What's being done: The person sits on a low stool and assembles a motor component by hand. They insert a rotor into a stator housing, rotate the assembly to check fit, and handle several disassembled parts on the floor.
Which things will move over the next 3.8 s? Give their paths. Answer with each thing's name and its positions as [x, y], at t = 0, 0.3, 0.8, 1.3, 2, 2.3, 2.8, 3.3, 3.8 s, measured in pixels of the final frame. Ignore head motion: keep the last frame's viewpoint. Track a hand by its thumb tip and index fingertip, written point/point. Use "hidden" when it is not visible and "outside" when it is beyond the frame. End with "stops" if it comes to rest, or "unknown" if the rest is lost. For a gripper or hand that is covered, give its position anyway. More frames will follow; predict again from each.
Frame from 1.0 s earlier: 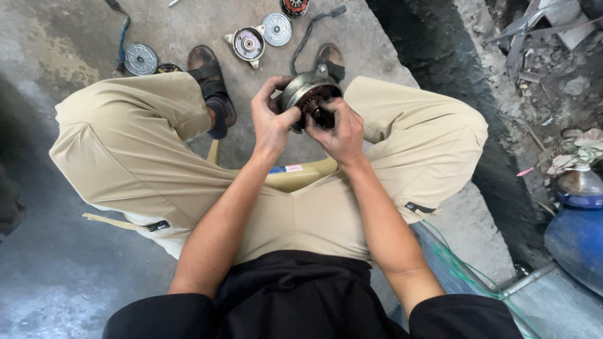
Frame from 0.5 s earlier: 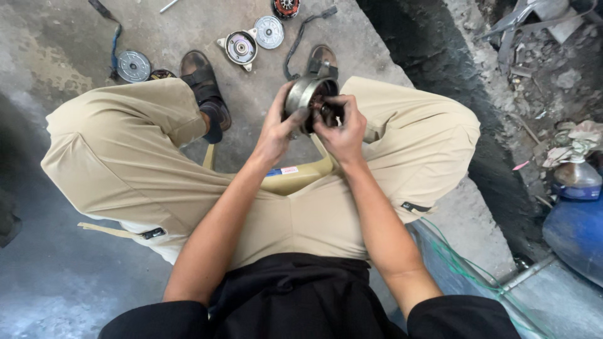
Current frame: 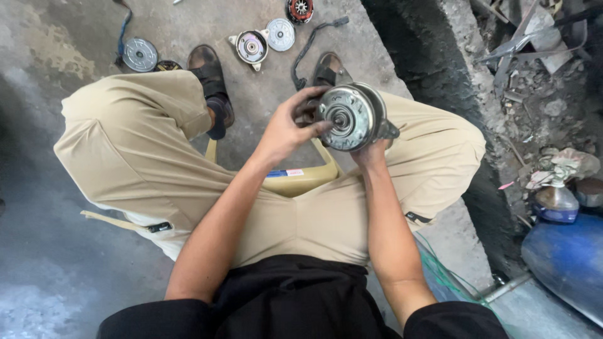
round metal motor housing with copper-wound rotor: [351, 117] [338, 118] [328, 129] [321, 118] [323, 95] [314, 96] [301, 100] stops
left hand: [328, 130]/[328, 90] [322, 123]/[318, 80] [321, 146]/[335, 96] [310, 121]/[316, 88] [327, 125]/[311, 84] [325, 108]/[303, 82] [288, 82]/[287, 74] [292, 84]/[291, 84] [298, 90]/[290, 77]
right hand: [381, 117]/[360, 98] [370, 124]/[349, 106] [345, 121]/[335, 111] [338, 117]/[325, 116] [329, 98]/[328, 87] [318, 102]/[326, 90] [296, 114]/[313, 105] [299, 114]/[318, 106] [304, 110]/[322, 103]

